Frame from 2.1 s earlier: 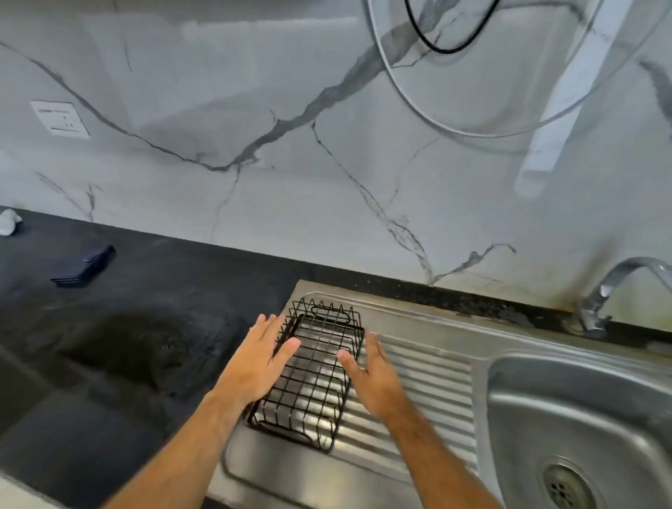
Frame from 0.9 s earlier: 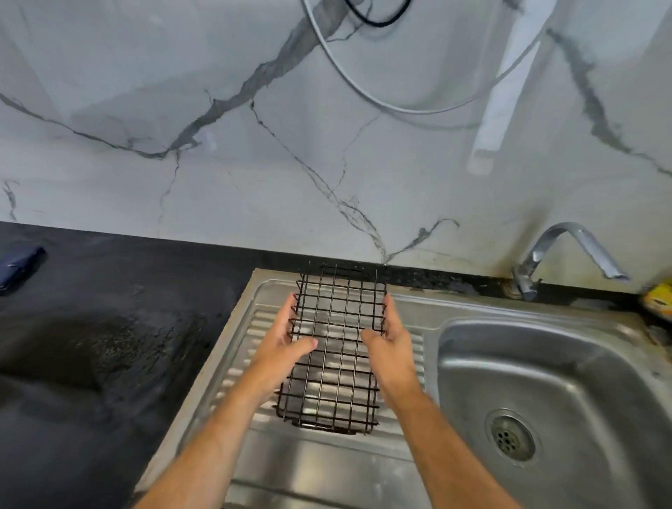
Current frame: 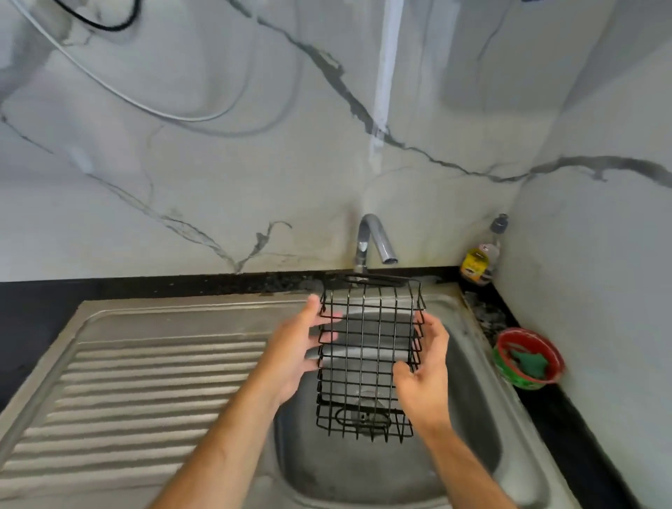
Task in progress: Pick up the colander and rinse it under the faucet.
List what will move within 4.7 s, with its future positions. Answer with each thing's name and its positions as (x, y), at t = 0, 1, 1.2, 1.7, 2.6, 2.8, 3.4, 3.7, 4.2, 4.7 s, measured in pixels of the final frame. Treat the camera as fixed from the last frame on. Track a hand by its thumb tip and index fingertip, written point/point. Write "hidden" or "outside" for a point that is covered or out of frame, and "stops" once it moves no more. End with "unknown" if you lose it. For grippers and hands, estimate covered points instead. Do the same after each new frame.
black wire basket colander: (370, 357) (366, 347) (367, 348) (374, 356) (383, 347) (387, 344) (386, 339) (375, 340) (369, 344) (362, 344)
left hand: (318, 297)/(341, 314) (329, 330)/(338, 318) (329, 334)/(341, 320) (339, 347)/(349, 329) (372, 329)/(367, 320) (379, 323)/(373, 316) (376, 328)/(370, 316) (345, 338)/(351, 325) (330, 352)/(338, 336) (333, 353)/(334, 347)
right hand: (402, 370)/(418, 315) (413, 302)/(406, 294) (378, 276)/(372, 270) (347, 278)/(347, 279) (405, 324)/(407, 313) (410, 326)/(418, 317) (406, 321)/(416, 310) (388, 318)/(406, 299) (374, 313)/(399, 287) (364, 320)/(388, 288)

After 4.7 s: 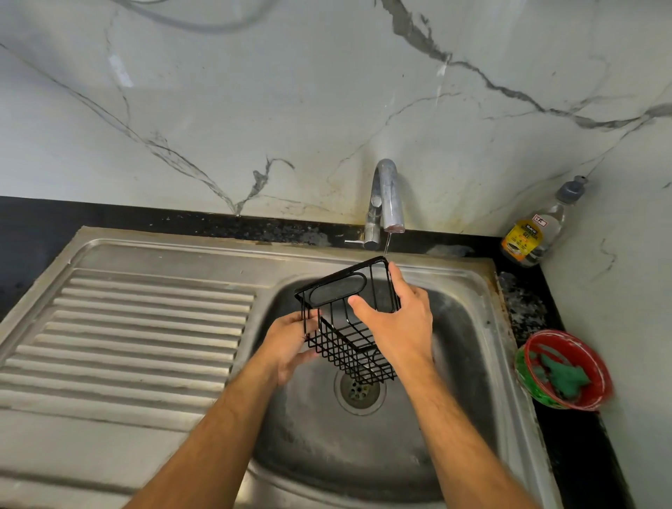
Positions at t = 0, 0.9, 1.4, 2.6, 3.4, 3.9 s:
black wire basket colander: (353, 320) (384, 320) (382, 324) (355, 334) (342, 327) (346, 328)
left hand: (319, 323)/(323, 316) (352, 288)/(342, 285) (329, 317)/(330, 303) (290, 347)/(301, 332) (293, 366)/(301, 340) (297, 377)/(303, 356)
right hand: (353, 297)/(395, 259) (336, 323)/(377, 281) (319, 343)/(345, 291) (407, 303)/(443, 285) (382, 302)/(409, 271) (378, 302)/(405, 264)

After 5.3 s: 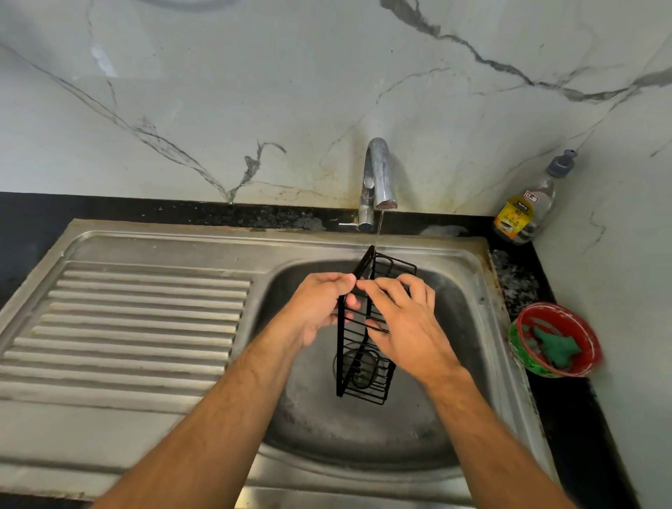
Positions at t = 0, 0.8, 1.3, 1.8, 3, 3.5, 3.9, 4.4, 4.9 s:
black wire basket colander: (370, 325) (388, 306) (390, 312) (378, 314) (371, 316) (374, 310) (363, 303) (362, 315) (347, 323)
left hand: (354, 277)/(364, 283) (358, 321)/(371, 316) (359, 292)/(356, 278) (324, 318)/(319, 277) (333, 340)/(317, 294) (326, 340)/(320, 311) (322, 332)/(320, 306) (379, 299)/(327, 262) (360, 303)/(319, 263)
right hand: (370, 328)/(367, 280) (385, 289)/(407, 264) (380, 279)/(388, 259) (365, 316)/(355, 285) (339, 339)/(329, 313) (340, 340)/(324, 326) (334, 360)/(321, 356) (340, 395)/(330, 387) (380, 319)/(373, 305)

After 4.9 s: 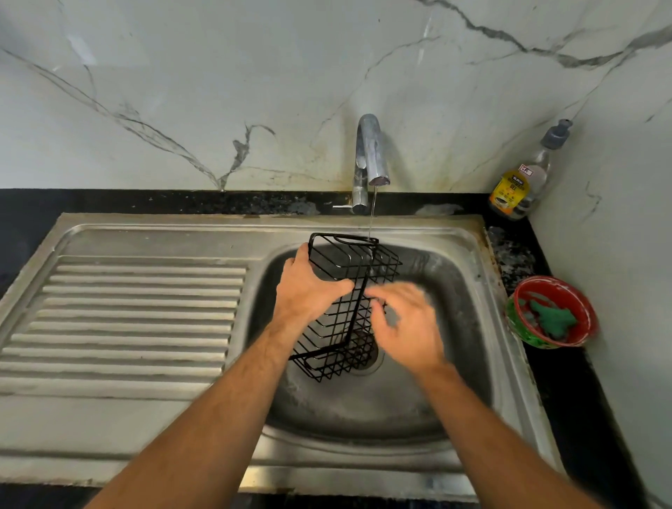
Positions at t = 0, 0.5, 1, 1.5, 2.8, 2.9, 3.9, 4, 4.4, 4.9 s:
black wire basket colander: (344, 304) (347, 294) (364, 285) (368, 280) (347, 278) (347, 278) (328, 274) (332, 274) (344, 281) (353, 279)
left hand: (356, 283)/(313, 246) (349, 281)/(318, 248) (371, 285)/(335, 224) (376, 271)/(339, 213) (353, 281)/(309, 230) (349, 282)/(310, 229) (298, 297)/(280, 272) (297, 299)/(283, 278) (293, 299)/(295, 276) (332, 230)/(329, 232)
right hand: (376, 298)/(370, 286) (368, 280)/(394, 251) (384, 286)/(401, 265) (390, 273)/(404, 257) (337, 257)/(356, 208) (332, 249)/(337, 212) (373, 254)/(386, 216) (373, 258)/(401, 222) (376, 260)/(395, 230) (368, 262)/(378, 204)

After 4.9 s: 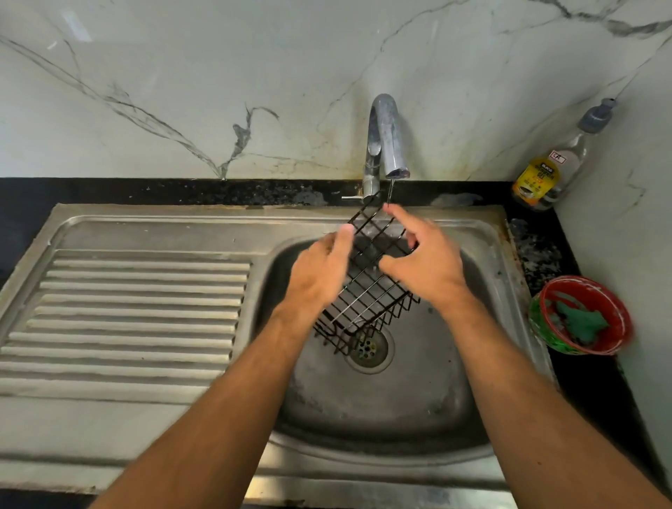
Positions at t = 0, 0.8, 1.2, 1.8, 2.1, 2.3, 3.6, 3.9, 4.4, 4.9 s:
black wire basket colander: (365, 279) (358, 265) (364, 271) (379, 283) (384, 283) (396, 287) (356, 274) (384, 280) (366, 280) (354, 278)
left hand: (343, 226)/(338, 226) (337, 252)/(338, 246) (330, 268)/(333, 251) (326, 268)/(311, 245) (355, 282)/(320, 232) (356, 264)/(331, 236) (309, 277)/(285, 231) (322, 268)/(314, 256) (300, 275)/(308, 280) (304, 281)/(310, 284)
right hand: (382, 261)/(393, 197) (365, 266)/(342, 226) (371, 217)/(391, 188) (358, 246)/(373, 245) (351, 259)/(364, 227) (351, 253)/(364, 228) (389, 234)/(399, 224) (328, 268)/(335, 231) (324, 286)/(327, 256) (396, 250)/(414, 220)

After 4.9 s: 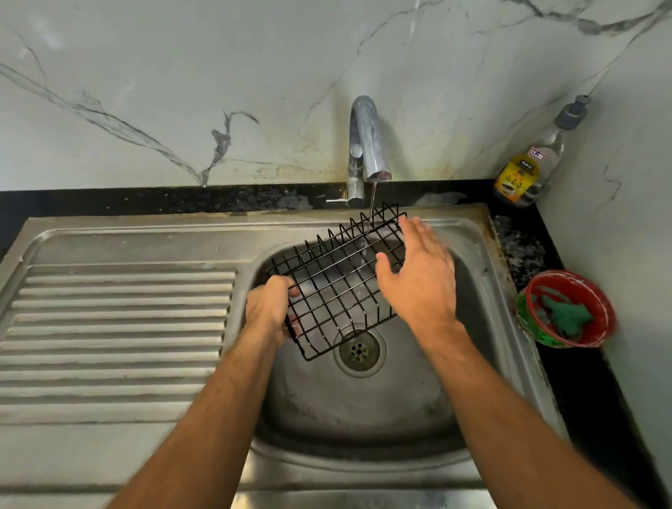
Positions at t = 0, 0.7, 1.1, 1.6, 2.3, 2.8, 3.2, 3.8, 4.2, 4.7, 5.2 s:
black wire basket colander: (341, 282) (345, 287) (361, 287) (343, 262) (360, 277) (353, 278) (336, 278) (333, 280) (331, 288) (335, 281) (334, 284)
left hand: (291, 288)/(297, 291) (299, 328)/(305, 314) (349, 301)/(311, 243) (336, 263)/(287, 232) (344, 272)/(303, 227) (338, 276)/(300, 224) (315, 274)/(270, 235) (283, 273)/(283, 273) (287, 309)/(287, 300) (288, 306)/(289, 297) (296, 294)/(264, 261)
right hand: (382, 253)/(399, 221) (372, 253)/(392, 201) (370, 269)/(353, 213) (376, 244)/(387, 211) (357, 278)/(341, 231) (343, 279)/(329, 233) (340, 251)/(341, 223) (383, 238)/(410, 204) (377, 268)/(366, 217) (373, 204)/(387, 193) (403, 244)/(382, 203)

